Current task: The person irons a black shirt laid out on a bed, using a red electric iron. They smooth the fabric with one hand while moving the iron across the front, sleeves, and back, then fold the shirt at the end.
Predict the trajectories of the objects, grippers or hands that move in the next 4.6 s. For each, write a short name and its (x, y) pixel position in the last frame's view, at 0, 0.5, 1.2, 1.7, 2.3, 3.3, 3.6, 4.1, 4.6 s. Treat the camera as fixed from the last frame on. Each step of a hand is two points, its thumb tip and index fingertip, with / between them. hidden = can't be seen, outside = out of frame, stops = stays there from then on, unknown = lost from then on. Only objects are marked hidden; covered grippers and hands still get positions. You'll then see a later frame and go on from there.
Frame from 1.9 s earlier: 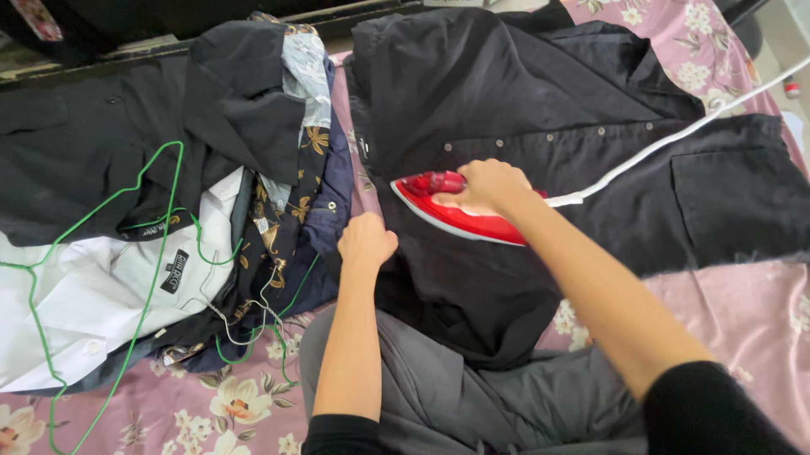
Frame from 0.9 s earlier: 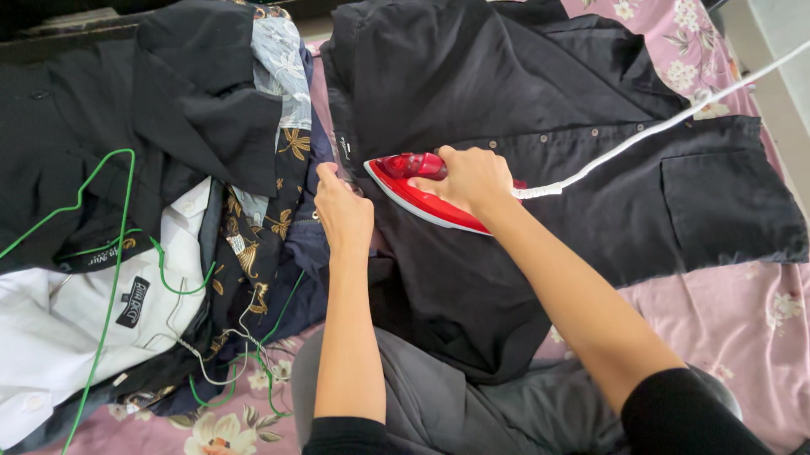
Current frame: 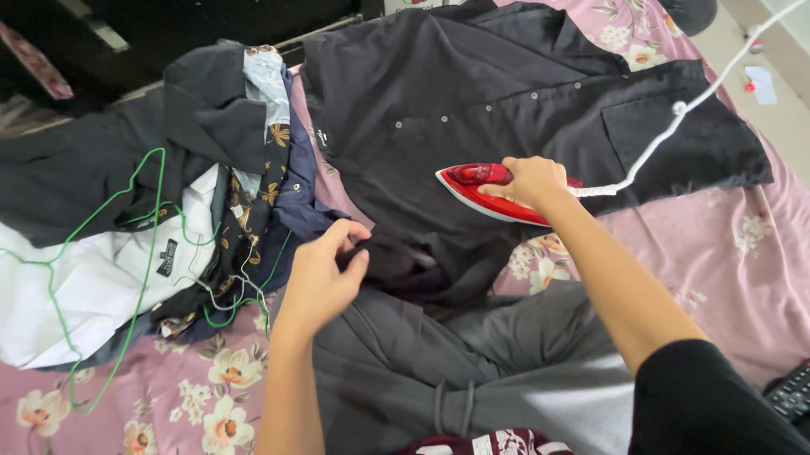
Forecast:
red electric iron: (504, 195) (513, 199) (532, 206) (529, 213) (484, 207) (517, 196) (476, 199) (393, 159) (403, 169)
black button-up shirt: (475, 142) (493, 151) (474, 140) (477, 142) (472, 142) stops
left hand: (362, 258)/(359, 240) (344, 372)/(347, 348) (377, 231)/(350, 220) (375, 237)/(366, 242) (370, 243)/(355, 232) (352, 200)/(341, 188) (349, 189)/(329, 180) (342, 194)/(341, 190) (342, 192)/(325, 165)
right hand: (480, 193)/(509, 180) (487, 197)/(511, 183) (509, 204)/(537, 191) (512, 220)/(533, 197) (466, 215)/(490, 194) (501, 202)/(527, 185) (463, 208)/(487, 193) (370, 163)/(402, 148) (377, 167)/(407, 155)

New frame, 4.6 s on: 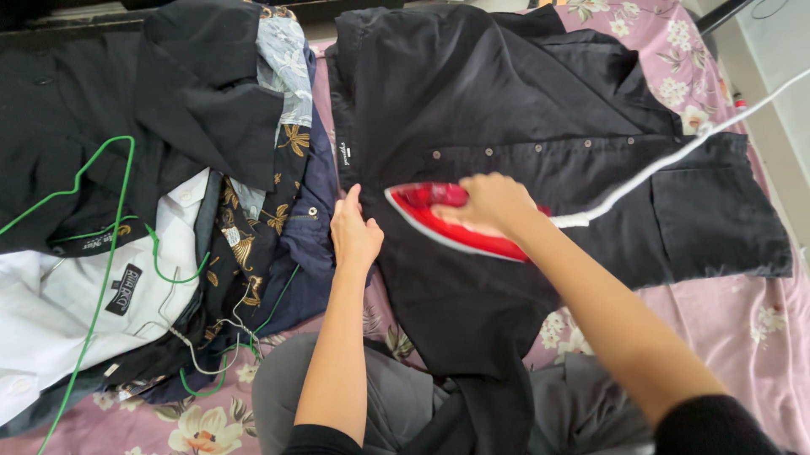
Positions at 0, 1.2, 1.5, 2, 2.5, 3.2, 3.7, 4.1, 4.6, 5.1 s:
red electric iron: (462, 220) (549, 268) (525, 255) (477, 187) (561, 280) (522, 182) (576, 279) (554, 263) (525, 181) (571, 276)
left hand: (371, 220)/(356, 185) (375, 224)/(358, 185) (441, 239)/(421, 196) (436, 238)/(415, 199) (441, 240)/(418, 200) (452, 247)/(416, 200) (453, 259)/(412, 206) (447, 246)/(420, 207) (448, 244)/(421, 205) (452, 242)/(430, 203)
right hand: (435, 213)/(466, 200) (532, 266)/(567, 255) (506, 241)/(541, 239) (456, 158)/(491, 161) (543, 274)/(582, 266) (506, 145)/(539, 156) (560, 265)/(591, 259) (537, 243)/(571, 248) (507, 149)/(540, 159) (551, 259)/(587, 256)

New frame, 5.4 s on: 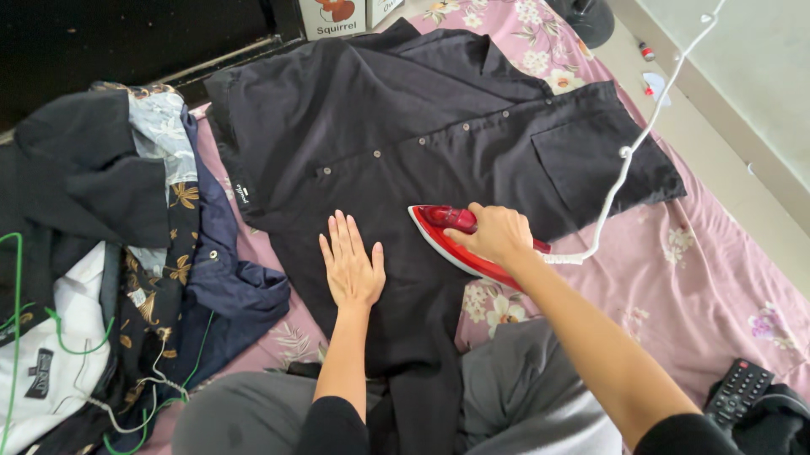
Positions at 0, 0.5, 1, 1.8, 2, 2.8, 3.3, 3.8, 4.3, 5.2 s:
red electric iron: (468, 243) (429, 192) (423, 181) (476, 186) (461, 158) (515, 233) (480, 175) (475, 162) (515, 234) (468, 154)
right hand: (446, 233)/(474, 221) (406, 171)/(439, 172) (399, 158)/(430, 152) (452, 164)/(487, 163) (441, 131)/(473, 130) (491, 223)/(523, 216) (456, 154)/(490, 153) (450, 136)/(482, 133) (492, 218)/(526, 216) (446, 132)/(478, 131)

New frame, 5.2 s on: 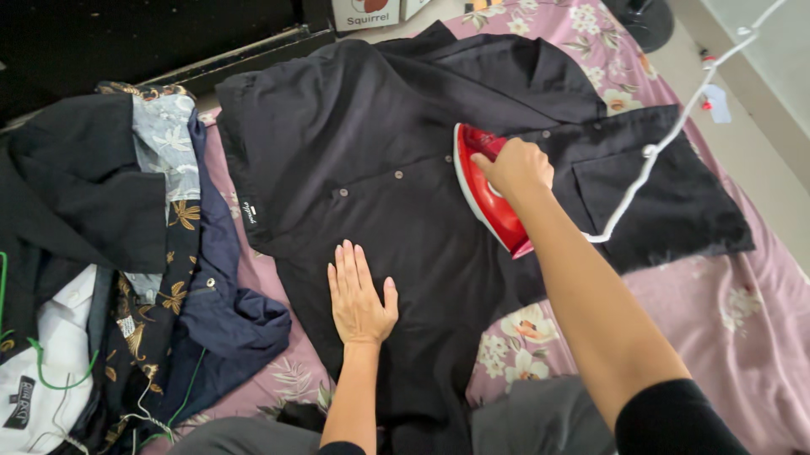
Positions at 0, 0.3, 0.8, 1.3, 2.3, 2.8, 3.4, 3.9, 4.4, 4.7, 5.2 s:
red electric iron: (496, 187) (515, 250) (525, 276) (493, 183) (542, 245) (536, 210) (574, 256) (554, 193) (573, 308) (624, 282) (604, 296)
left hand: (389, 279)/(356, 246) (385, 282)/(350, 249) (387, 282)/(352, 248) (387, 282)/(354, 249) (386, 284)/(351, 250) (388, 284)/(353, 250) (389, 280)/(354, 247) (389, 281)/(356, 247) (357, 303)/(327, 279) (333, 314)/(294, 310) (318, 304)/(292, 296)
right hand: (474, 161)/(510, 162) (492, 227)/(529, 221) (501, 253)/(543, 253) (471, 156)/(508, 156) (523, 225)/(564, 222) (513, 185)/(550, 180) (554, 232)/(596, 233) (536, 164)/(575, 166) (555, 306)/(585, 288) (605, 250)/(645, 252) (578, 281)/(603, 269)

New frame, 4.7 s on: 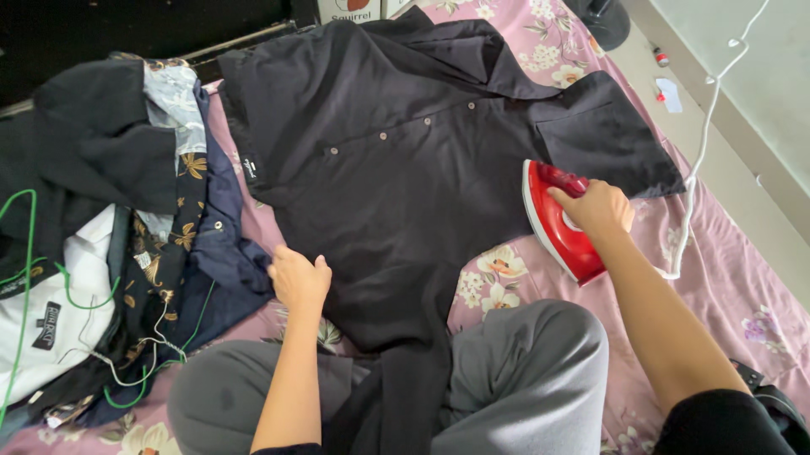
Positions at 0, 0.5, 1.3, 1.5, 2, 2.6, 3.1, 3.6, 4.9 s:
red electric iron: (566, 220) (547, 228) (462, 213) (523, 189) (424, 207) (340, 182) (336, 191) (380, 214) (350, 176)
left hand: (321, 258)/(287, 254) (308, 253)/(284, 248) (290, 241)/(279, 243) (292, 242)/(271, 209) (285, 232)/(260, 200) (287, 233)/(255, 201) (284, 235)/(253, 201) (284, 235)/(253, 201) (329, 236)/(305, 198)
right hand: (548, 192)/(582, 195) (525, 215)/(547, 209) (434, 212)/(466, 196) (499, 166)/(530, 162) (403, 218)/(429, 194) (308, 180)/(345, 162) (306, 188)/(347, 172) (349, 208)/(388, 194) (319, 160)/(360, 153)

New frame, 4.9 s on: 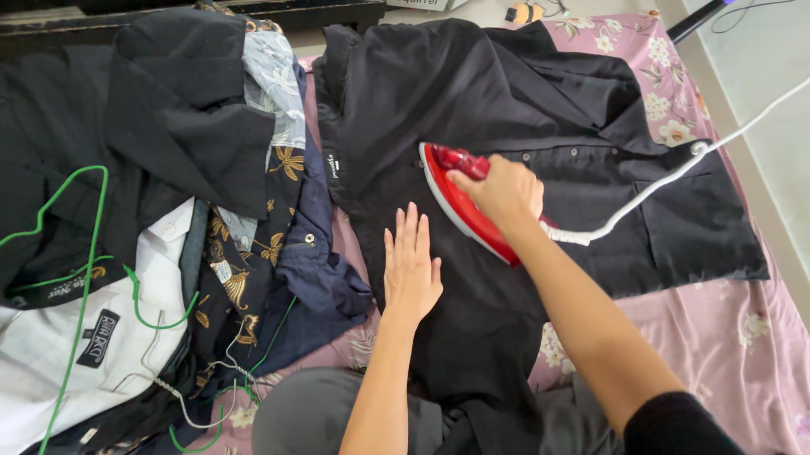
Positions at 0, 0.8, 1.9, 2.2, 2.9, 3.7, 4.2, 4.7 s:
red electric iron: (475, 200) (537, 234) (531, 193) (556, 220) (563, 187) (568, 194) (570, 262) (446, 213)
left hand: (436, 260)/(422, 214) (434, 263)/(419, 216) (435, 259)/(425, 213) (461, 251)/(446, 209) (487, 241)/(469, 203) (488, 241)/(465, 202) (374, 257)/(358, 219) (358, 250)/(349, 239)
right hand: (448, 176)/(488, 176) (519, 206)/(550, 205) (515, 160)/(545, 169) (534, 193)/(565, 197) (555, 154)/(583, 169) (560, 161)/(587, 175) (551, 249)/(566, 246) (416, 210)/(453, 196)

